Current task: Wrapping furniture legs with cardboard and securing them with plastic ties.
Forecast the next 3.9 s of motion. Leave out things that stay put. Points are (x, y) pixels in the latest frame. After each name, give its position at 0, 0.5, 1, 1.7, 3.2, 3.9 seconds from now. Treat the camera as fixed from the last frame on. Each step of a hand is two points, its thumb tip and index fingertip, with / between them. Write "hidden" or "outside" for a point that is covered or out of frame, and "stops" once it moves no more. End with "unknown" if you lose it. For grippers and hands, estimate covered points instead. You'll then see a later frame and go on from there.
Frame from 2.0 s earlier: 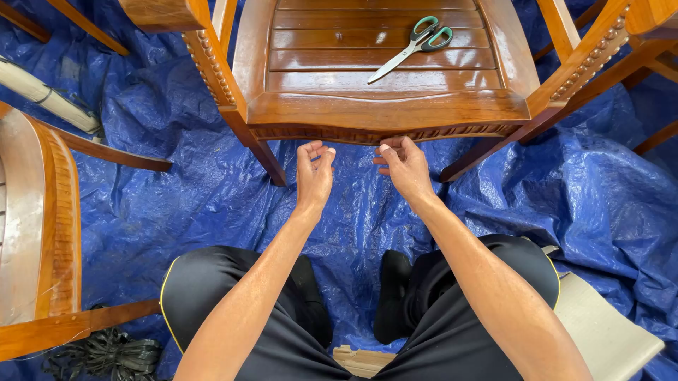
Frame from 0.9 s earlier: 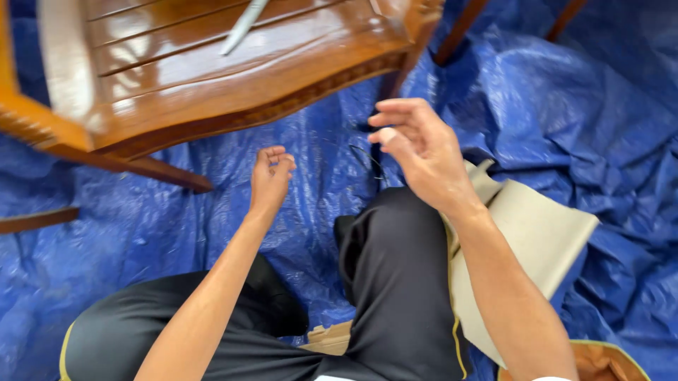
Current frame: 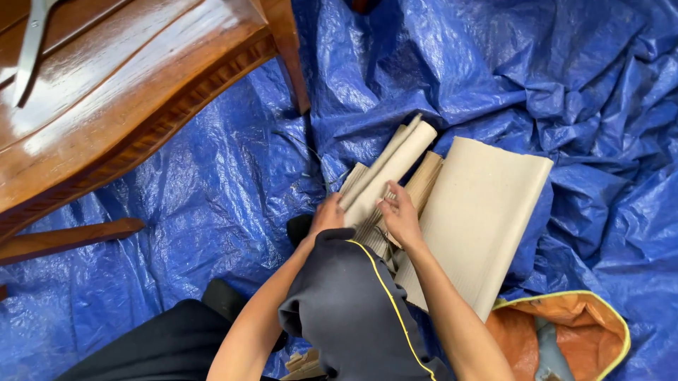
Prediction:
long curled cardboard sheet: (388, 169) (314, 149) (304, 150) (276, 167) outside hidden
wide folded cardboard sheet: (482, 222) (467, 221) (426, 190) (443, 183) (443, 183) hidden
left hand: (339, 207)/(341, 196) (291, 199)/(285, 188) (299, 206)/(285, 182) (272, 197)/(278, 195) outside outside
right hand: (378, 203)/(388, 185) (473, 223)/(492, 212) (415, 186)/(424, 178) (311, 154)/(306, 144) (46, 277)/(46, 251) (29, 20)/outside

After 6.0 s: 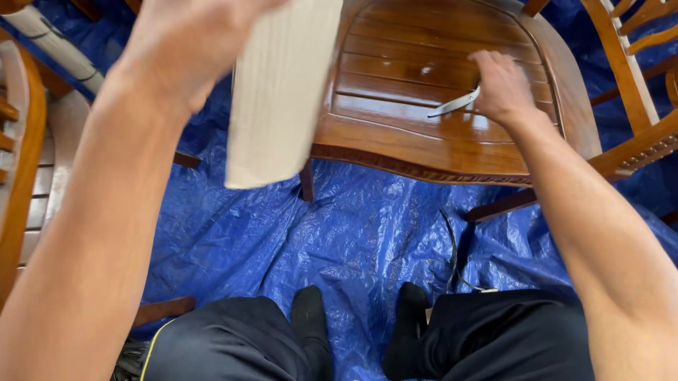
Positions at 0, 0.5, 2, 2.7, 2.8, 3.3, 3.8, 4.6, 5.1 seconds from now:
scissors with green and black handles: (471, 97) (471, 108) (505, 203) (434, 178) (430, 188) (469, 173) (476, 190) (501, 223) (409, 296)
long curled cardboard sheet: (282, 79) (396, 107) (427, 156) (386, 132) (383, 145) (425, 146) (427, 160) (440, 140) (395, 124)
bundle of black plastic ties: (129, 362) (129, 362) (129, 362) (129, 362) (129, 362) (172, 333) (286, 239) stops
left hand: outside (388, 103)/(399, 86) (402, 155)/(409, 141) (247, 346)/(228, 338) (211, 349)/(170, 364) (207, 343)/(174, 347) (282, 274)/(264, 250) (414, 187)/(400, 175) (387, 167)/(367, 165)
right hand: (477, 89)/(472, 58) (492, 128)/(496, 112) (469, 223)/(464, 213) (422, 157)/(427, 141) (419, 163)/(419, 144) (448, 194)/(475, 179) (441, 216)/(466, 197) (456, 239)/(488, 231) (400, 310)/(400, 310)

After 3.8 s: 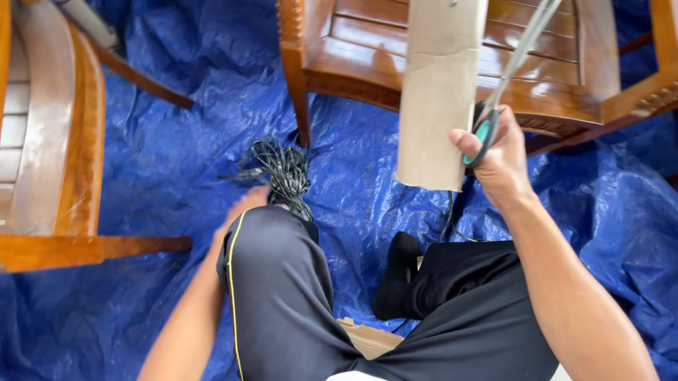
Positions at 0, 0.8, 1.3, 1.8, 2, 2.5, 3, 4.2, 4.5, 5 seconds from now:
scissors with green and black handles: (496, 97) (507, 140) (410, 217) (410, 197) (407, 182) (409, 177) (407, 181) (405, 176) (408, 171) (410, 163)
long curled cardboard sheet: (443, 74) (457, 58) (408, 43) (411, 45) stops
left hand: (283, 208)/(265, 184) (425, 111)/(410, 101) (396, 91)/(375, 91) (395, 93)/(374, 91) (396, 94)/(376, 90) (397, 96)/(378, 91) (397, 92)/(376, 88) (401, 90)/(381, 85) (404, 92)/(384, 87) (406, 94)/(385, 86)
right hand: (453, 134)/(479, 118) (464, 162)/(497, 156) (403, 233)/(402, 235) (401, 210)/(404, 217) (398, 196)/(400, 203) (400, 190)/(401, 197) (398, 194)/(400, 199) (392, 192)/(400, 198) (397, 184)/(402, 193) (398, 181)/(405, 188)

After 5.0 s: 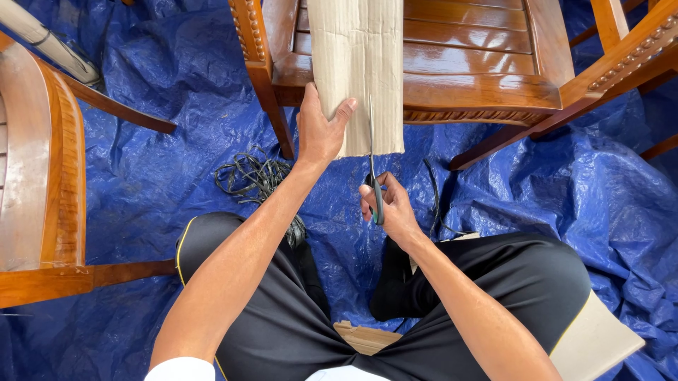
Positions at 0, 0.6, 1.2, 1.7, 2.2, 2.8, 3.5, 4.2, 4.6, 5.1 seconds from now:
scissors with green and black handles: (372, 166) (377, 156) (372, 156) (375, 160) (375, 159) (378, 151) (401, 197) (387, 132) (382, 124) (379, 124)
long curled cardboard sheet: (357, 53) (360, 58) (355, 55) (362, 62) (362, 65) (366, 64) (345, 31) (362, 38) (363, 41) (363, 48)
left hand: (356, 100)/(334, 94) (361, 109)/(340, 103) (356, 81)/(340, 70) (364, 96)/(350, 73) (367, 99)/(352, 77) (369, 101)/(356, 77) (353, 66)/(338, 40) (367, 86)/(356, 59) (365, 86)/(357, 59) (362, 92)/(352, 66)
right hand: (362, 186)/(372, 192) (364, 171)/(367, 172) (361, 174)/(367, 176) (361, 176)/(364, 196) (362, 174)/(362, 183) (364, 167)/(367, 175) (394, 224)/(400, 222) (385, 147)/(380, 165) (376, 145)/(370, 148) (371, 143)/(362, 143)

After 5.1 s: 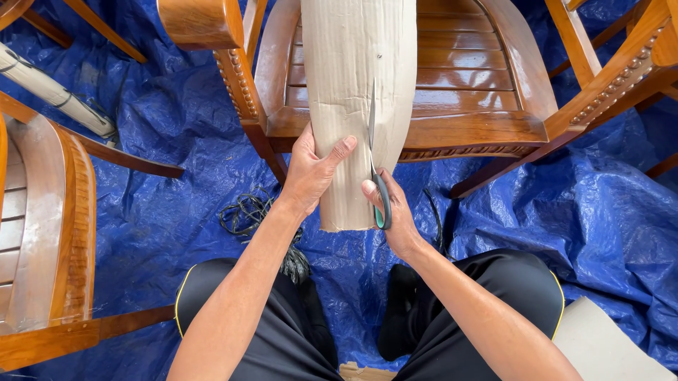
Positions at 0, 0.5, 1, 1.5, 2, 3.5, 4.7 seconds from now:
scissors with green and black handles: (373, 164) (374, 161) (380, 157) (384, 154) (378, 163) (387, 157) (385, 162)
long curled cardboard sheet: (354, 101) (357, 102) (364, 107) (370, 110) (368, 110) (372, 126) (366, 137)
left hand: (354, 138)/(346, 115) (357, 142)/(347, 117) (366, 148)/(355, 125) (371, 154)/(360, 131) (356, 99)/(349, 89) (369, 120)/(368, 119) (370, 101)/(362, 91)
right hand: (366, 182)/(359, 181) (364, 180)/(364, 184) (371, 175)/(368, 176) (374, 172)/(373, 178) (367, 182)/(375, 191) (375, 178)/(380, 182) (370, 182)/(383, 188)

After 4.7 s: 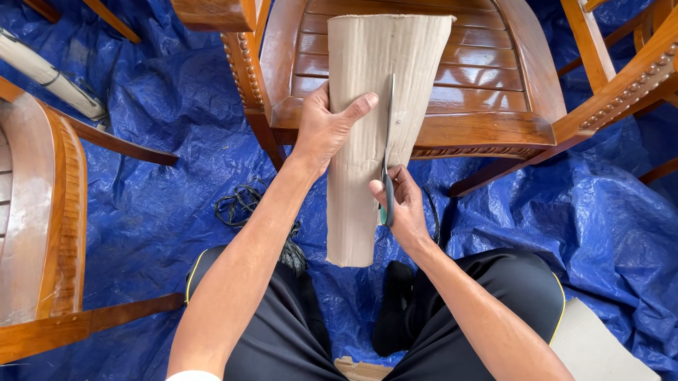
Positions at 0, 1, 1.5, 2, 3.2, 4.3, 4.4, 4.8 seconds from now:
scissors with green and black handles: (386, 161) (388, 161) (393, 156) (399, 153) (417, 148) (425, 229) (443, 247) (447, 260)
long curled cardboard sheet: (368, 135) (363, 161) (362, 172) (357, 186) (357, 203) (363, 256) (385, 260) (358, 267)
narrow cardboard strip: hidden hidden hidden hidden (431, 137) (440, 227) stops
left hand: (373, 99)/(365, 88) (375, 126)/(372, 118) (379, 135)/(376, 125) (381, 145)/(377, 136) (389, 170)/(385, 155) (390, 242)/(379, 233) (398, 252)/(399, 237) (410, 257)/(425, 236)
right hand: (371, 182)/(383, 187) (375, 181)/(385, 186) (377, 177)/(387, 182) (384, 171)/(392, 179) (399, 167)/(403, 177) (414, 239)/(429, 243) (433, 247)/(444, 255) (436, 263)/(444, 272)

